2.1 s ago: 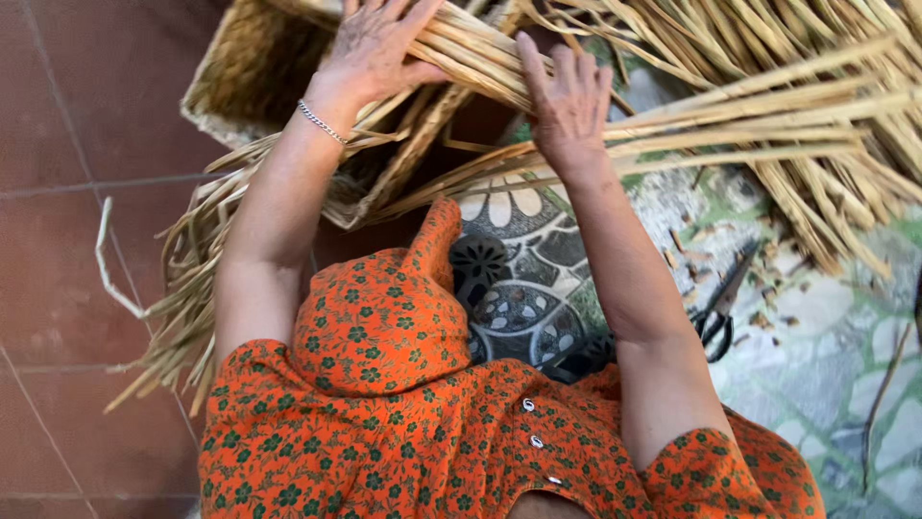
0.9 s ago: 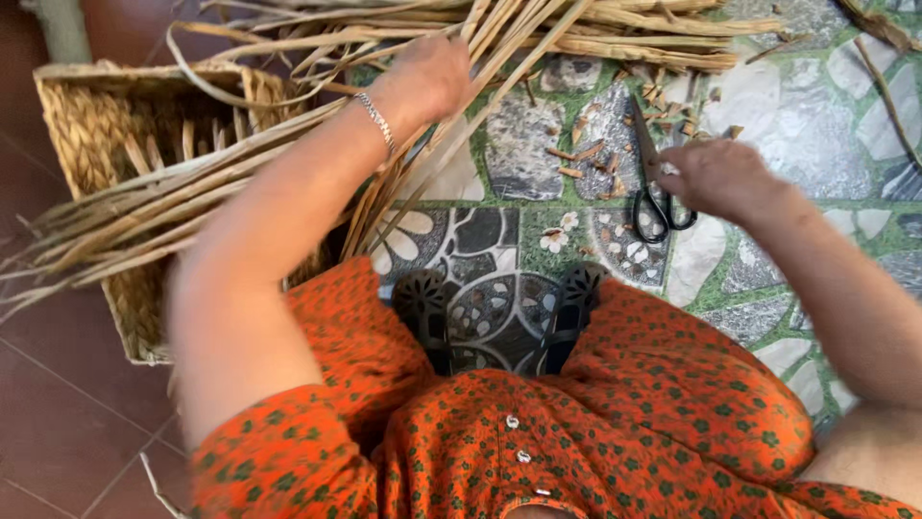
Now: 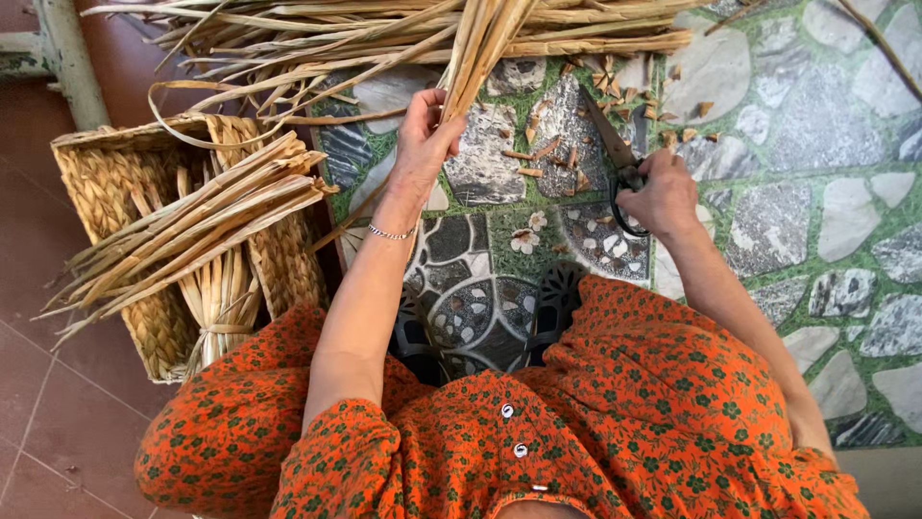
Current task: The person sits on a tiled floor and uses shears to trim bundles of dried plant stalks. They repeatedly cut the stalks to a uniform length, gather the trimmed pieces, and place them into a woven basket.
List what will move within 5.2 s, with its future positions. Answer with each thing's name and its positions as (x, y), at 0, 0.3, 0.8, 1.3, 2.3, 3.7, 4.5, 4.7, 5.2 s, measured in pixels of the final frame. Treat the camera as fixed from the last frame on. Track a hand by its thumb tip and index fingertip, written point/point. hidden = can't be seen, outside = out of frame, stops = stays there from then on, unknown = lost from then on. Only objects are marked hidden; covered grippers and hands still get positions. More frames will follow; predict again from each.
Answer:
black-handled shears: (621, 159) (621, 168) (615, 141) (624, 142) (606, 142) (579, 168) (570, 165) stops
bundle of long dried stalks: (461, 94) (462, 123) (478, 139) (481, 147) (483, 152) (486, 141) (432, 122) (437, 119) (470, 146)
left hand: (463, 120)/(451, 104) (469, 139)/(457, 132) (475, 156)/(477, 161) (483, 162)/(484, 166) (504, 168)/(500, 166) (521, 143)/(524, 145) (440, 85)/(415, 89) (441, 88)/(436, 89) (510, 138)/(508, 138)
right hand: (625, 199)/(651, 169) (611, 188)/(626, 165) (608, 160)/(584, 139) (607, 159)/(594, 154) (587, 167)/(587, 138) (561, 194)/(562, 164) (561, 185)/(555, 172) (560, 191)/(557, 166) (559, 187)/(558, 162)

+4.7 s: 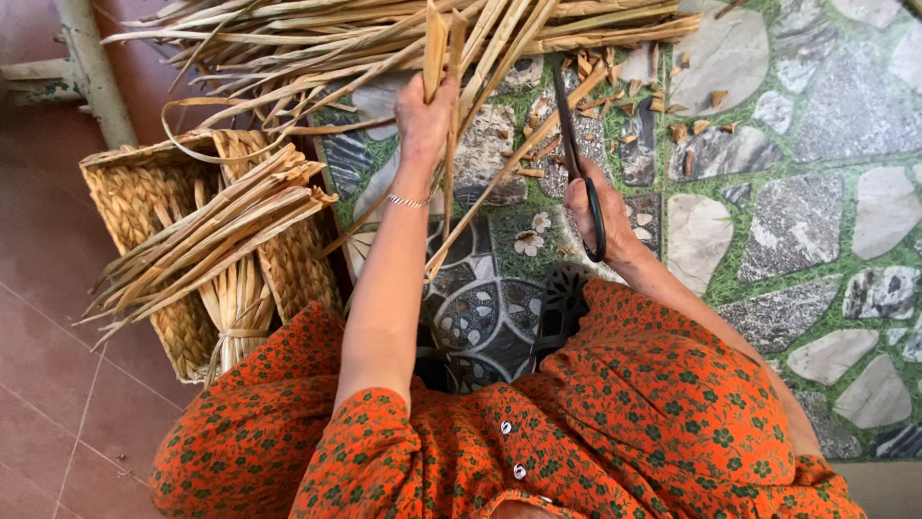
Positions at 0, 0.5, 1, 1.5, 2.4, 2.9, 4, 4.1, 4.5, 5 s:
black-handled shears: (573, 159) (571, 155) (586, 152) (595, 151) (586, 143) (593, 151) (587, 140) (585, 140) (589, 143) (597, 130)
bundle of long dried stalks: (447, 115) (473, 143) (470, 128) (478, 84) (489, 140) (470, 93) (491, 139) (496, 140) (466, 98) (463, 95)
left hand: (453, 83)/(448, 84) (521, 130)/(520, 130) (499, 106)/(496, 108) (511, 61)/(499, 47) (541, 122)/(534, 120) (494, 72)/(472, 57) (525, 126)/(527, 128) (531, 119)/(532, 122) (494, 83)/(481, 69) (489, 82)/(472, 88)
right hand: (573, 183)/(574, 156) (570, 180)/(574, 152) (585, 167)/(576, 167) (595, 168)/(585, 190) (585, 160)/(579, 160) (589, 165)/(579, 168) (586, 162)/(585, 146) (581, 162)/(582, 151) (583, 159)/(579, 158) (599, 152)/(607, 125)

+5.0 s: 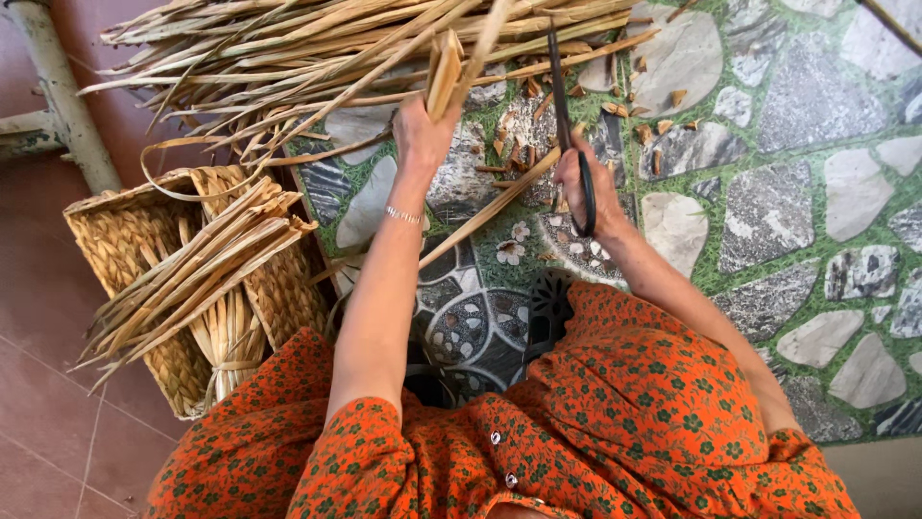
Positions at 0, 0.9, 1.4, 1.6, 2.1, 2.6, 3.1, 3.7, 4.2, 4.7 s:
black-handled shears: (566, 137) (552, 146) (558, 139) (558, 141) (561, 140) (644, 104) (646, 123) (642, 141) (608, 118) (603, 119)
bundle of long dried stalks: (435, 115) (466, 144) (468, 144) (471, 146) (471, 149) (498, 168) (489, 141) (514, 104) (509, 130) (505, 151)
left hand: (459, 100)/(444, 108) (495, 128)/(489, 122) (499, 129)/(493, 127) (502, 130)/(495, 125) (500, 131)/(491, 123) (540, 172)/(517, 140) (523, 125)/(516, 106) (561, 64)/(566, 47) (547, 107)/(538, 93) (542, 136)/(535, 121)
right hand: (569, 158)/(577, 131) (549, 165)/(555, 140) (553, 159)/(561, 147) (553, 162)/(558, 155) (558, 164)/(567, 154) (636, 119)/(624, 125) (641, 133)/(624, 147) (651, 152)/(625, 155) (620, 152)/(609, 115) (604, 148)/(605, 116)

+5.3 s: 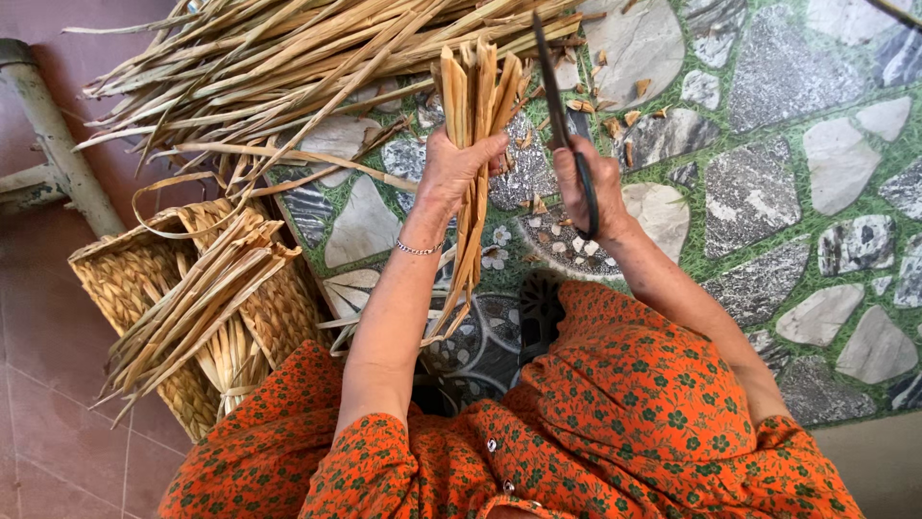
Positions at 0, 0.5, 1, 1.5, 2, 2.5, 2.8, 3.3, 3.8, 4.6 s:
black-handled shears: (560, 127) (607, 122) (589, 113) (575, 111) (568, 118) (501, 87) (442, 137) (448, 158) (448, 158) (523, 109)
bundle of long dried stalks: (470, 166) (448, 119) (461, 131) (460, 147) (466, 138) (526, 142) (580, 144) (576, 116) (537, 128) (292, 222)
left hand: (504, 136)/(494, 125) (481, 72)/(483, 55) (496, 93)/(487, 93) (494, 116)/(490, 105) (513, 115)/(502, 94) (607, 126)/(592, 73) (737, 131)/(724, 15) (519, 168)/(534, 134) (354, 97)/(397, 88) (308, 154)/(328, 166)
right hand: (560, 149)/(554, 149) (610, 139)/(587, 143) (597, 145)/(577, 111) (567, 146)/(568, 118) (557, 139)/(577, 122) (547, 167)/(550, 130) (588, 123)/(555, 81) (721, 23)/(723, 30) (723, 79)/(708, 80) (546, 133)/(555, 107)

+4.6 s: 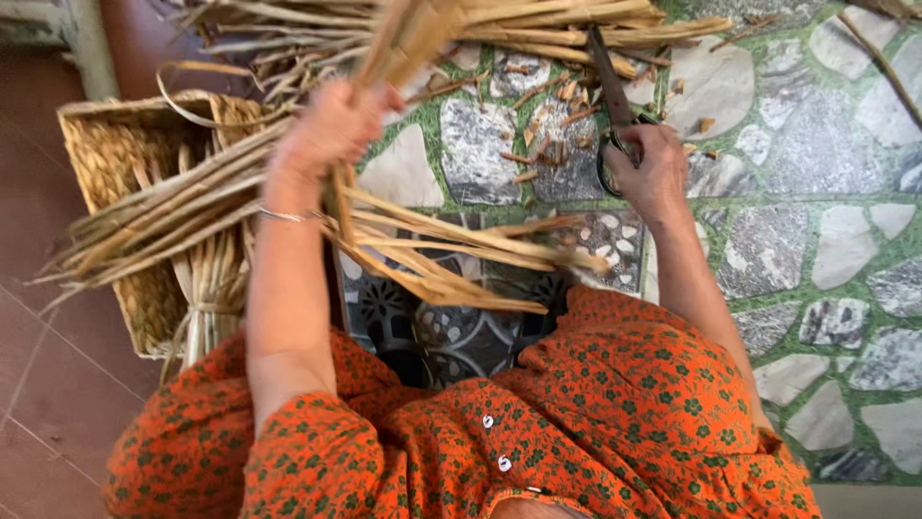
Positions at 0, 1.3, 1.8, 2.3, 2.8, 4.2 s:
black-handled shears: (619, 118) (621, 178) (628, 177) (613, 172) (599, 179) (623, 133)
bundle of long dried stalks: (346, 151) (411, 154) (410, 156) (418, 157) (426, 155) (339, 160)
left hand: (396, 86)/(400, 109) (453, 154)/(452, 170) (452, 157)/(449, 172) (446, 132)/(423, 171) (448, 134)/(429, 173) (231, 65)/(257, 85)
right hand: (607, 154)/(622, 132) (609, 204)/(610, 177) (620, 207)/(619, 165) (588, 213)/(612, 163) (583, 215)/(594, 175) (623, 156)/(638, 127)

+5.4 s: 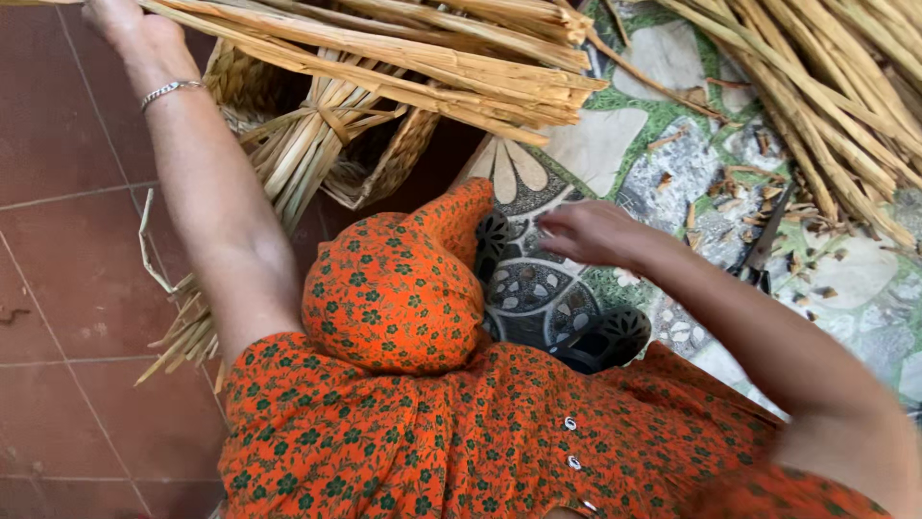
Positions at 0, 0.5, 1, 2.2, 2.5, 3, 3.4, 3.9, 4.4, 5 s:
black-handled shears: (761, 252) (761, 252) (761, 252) (761, 252) (761, 252) (761, 252) (718, 270) (690, 254) (705, 261) (679, 250)
bundle of long dried stalks: hidden (359, 62) (334, 57) stops
curled dried stalk: (634, 69) (634, 69) (634, 69) outside (752, 74) outside outside stops
bunch of long dried stalks: hidden hidden hidden hidden hidden hidden (723, 74) (676, 87) (707, 63) (698, 61)
right hand: (540, 245)/(541, 228) (455, 145)/(466, 133) (478, 145)/(481, 136) (799, 168)/(802, 165) (753, 169)/(740, 146) (800, 243)/(786, 234) (701, 299)/(727, 292) (668, 288)/(703, 277) (680, 277)/(722, 268) (664, 284)/(695, 267)

